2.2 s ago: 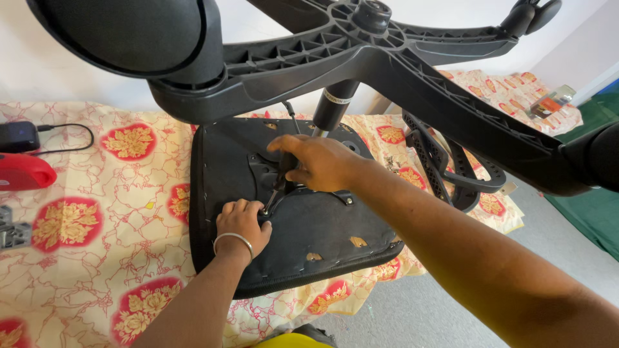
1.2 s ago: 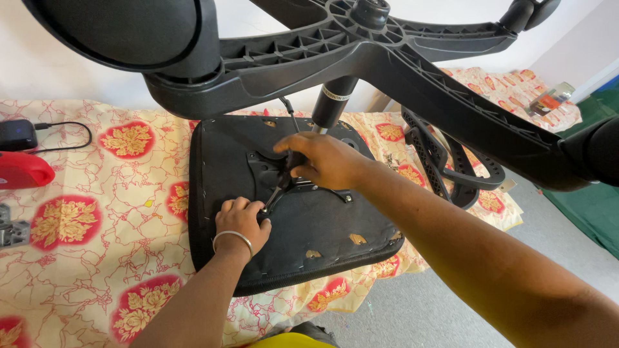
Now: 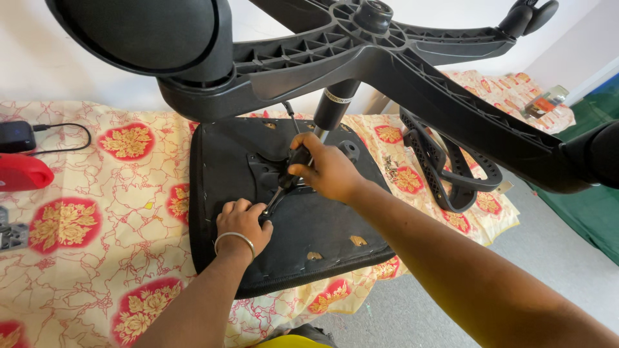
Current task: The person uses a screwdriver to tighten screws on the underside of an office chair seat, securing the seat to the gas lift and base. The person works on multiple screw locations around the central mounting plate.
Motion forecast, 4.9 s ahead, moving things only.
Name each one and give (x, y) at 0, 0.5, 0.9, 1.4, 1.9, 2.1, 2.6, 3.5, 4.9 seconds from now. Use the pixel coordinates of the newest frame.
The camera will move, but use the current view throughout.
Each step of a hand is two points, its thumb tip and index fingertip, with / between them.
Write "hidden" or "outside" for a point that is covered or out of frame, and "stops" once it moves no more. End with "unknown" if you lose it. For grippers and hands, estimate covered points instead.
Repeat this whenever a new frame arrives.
black-handled screwdriver: (288, 178) (286, 175) (279, 178) (274, 179) (279, 178) (279, 176) (280, 176) (285, 177) (299, 187)
left hand: (268, 223)/(262, 206) (268, 221)/(260, 198) (268, 222)/(260, 205) (268, 223)/(261, 206) (269, 222)/(261, 205) (268, 223)/(261, 206) (268, 222)/(261, 205) (270, 229)/(262, 206) (276, 235)/(260, 205)
right hand: (294, 172)/(299, 148) (289, 165)/(302, 142) (278, 165)/(277, 140) (272, 172)/(270, 146) (281, 172)/(291, 146) (284, 172)/(275, 135) (289, 172)/(273, 143) (287, 172)/(274, 142) (303, 200)/(293, 171)

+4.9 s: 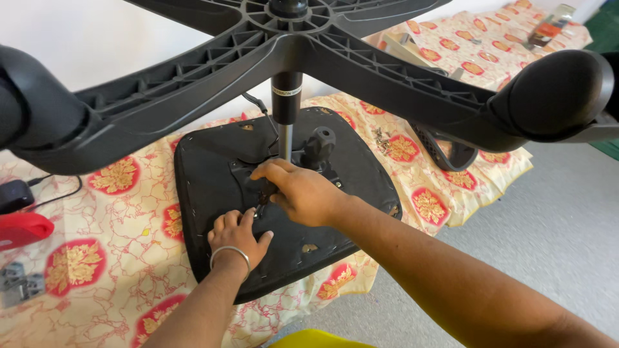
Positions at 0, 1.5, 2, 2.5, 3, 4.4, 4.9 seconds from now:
black-handled screwdriver: (266, 191) (250, 193) (259, 188) (258, 188) (257, 186) stops
right hand: (273, 203)/(256, 177) (254, 197)/(248, 171) (251, 190)/(253, 155) (252, 188)/(263, 161) (252, 186)/(264, 158) (256, 186)/(243, 166) (256, 181)/(249, 161)

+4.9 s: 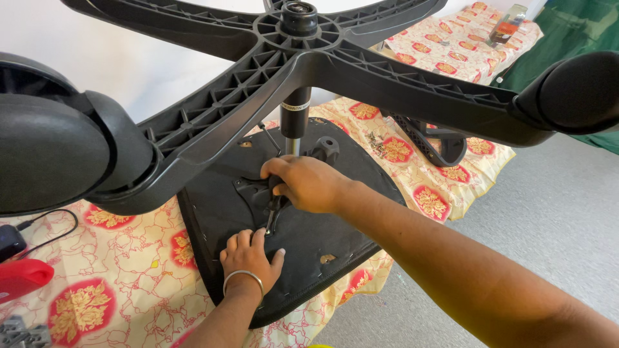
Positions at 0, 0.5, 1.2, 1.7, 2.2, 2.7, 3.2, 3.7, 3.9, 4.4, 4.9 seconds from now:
right hand: (277, 194)/(267, 176) (277, 196)/(275, 169) (270, 201)/(253, 172) (265, 194)/(259, 166) (261, 205)/(244, 176) (264, 209)/(245, 191) (270, 203)/(254, 175) (273, 203)/(258, 180) (271, 201)/(263, 170) (274, 197)/(269, 170) (272, 196)/(268, 172)

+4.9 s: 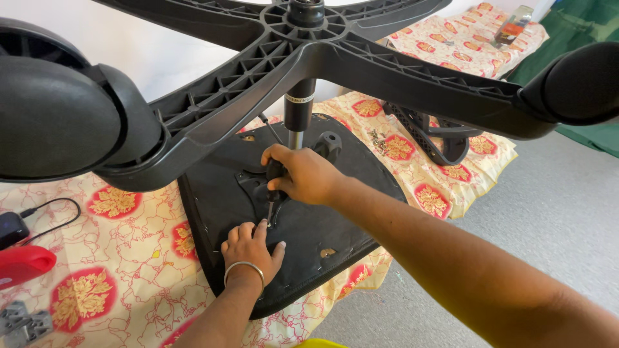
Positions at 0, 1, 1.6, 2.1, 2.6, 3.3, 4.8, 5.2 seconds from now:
black-handled screwdriver: (275, 189) (276, 188) (274, 195) (275, 186) (271, 183) (267, 187) (275, 217) (284, 219)
left hand: (281, 245)/(262, 221) (282, 244)/(262, 221) (281, 230)/(267, 223) (274, 223)/(267, 220) (272, 222)/(266, 221) (271, 222)/(266, 223) (266, 228)/(263, 223) (268, 227)/(268, 222)
right hand: (275, 189)/(271, 165) (272, 184)/(265, 156) (272, 194)/(258, 175) (275, 188)/(268, 159) (265, 186)/(264, 152) (264, 198)/(253, 162) (286, 230)/(262, 201) (279, 229)/(281, 208)

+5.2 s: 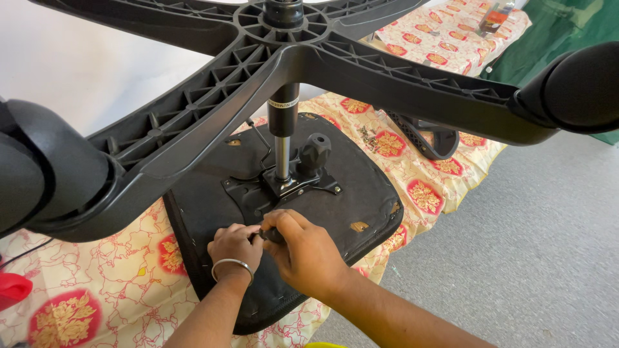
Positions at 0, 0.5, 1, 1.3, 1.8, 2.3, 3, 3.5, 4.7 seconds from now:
black-handled screwdriver: (272, 235) (267, 237) (268, 240) (270, 244) (281, 233) (286, 233) (281, 233) stops
right hand: (266, 245)/(268, 223) (272, 250)/(259, 228) (259, 254)/(269, 224) (260, 255)/(261, 231) (270, 245)/(282, 220) (287, 248)/(292, 222) (274, 249)/(280, 221) (277, 243)/(284, 215) (278, 244)/(271, 217)

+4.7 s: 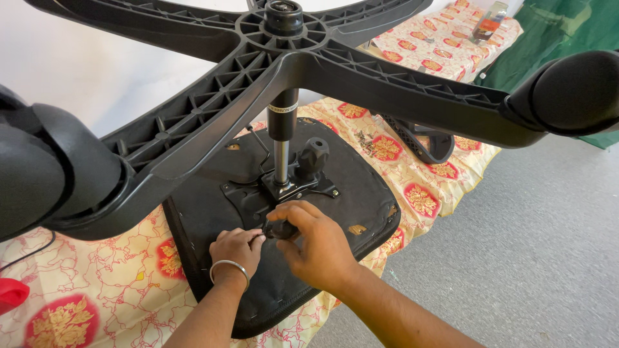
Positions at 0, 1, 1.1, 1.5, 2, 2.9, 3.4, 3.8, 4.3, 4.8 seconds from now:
black-handled screwdriver: (279, 230) (275, 229) (272, 233) (274, 225) (270, 218) (263, 218) (272, 213) (267, 221) (273, 214) (279, 211)
right hand: (280, 244)/(273, 217) (283, 241)/(266, 213) (279, 246)/(258, 222) (278, 240)/(265, 211) (279, 228)/(260, 208) (274, 227)/(251, 207) (280, 218)/(267, 195) (272, 234)/(256, 214) (268, 232)/(270, 200) (281, 225)/(267, 194)

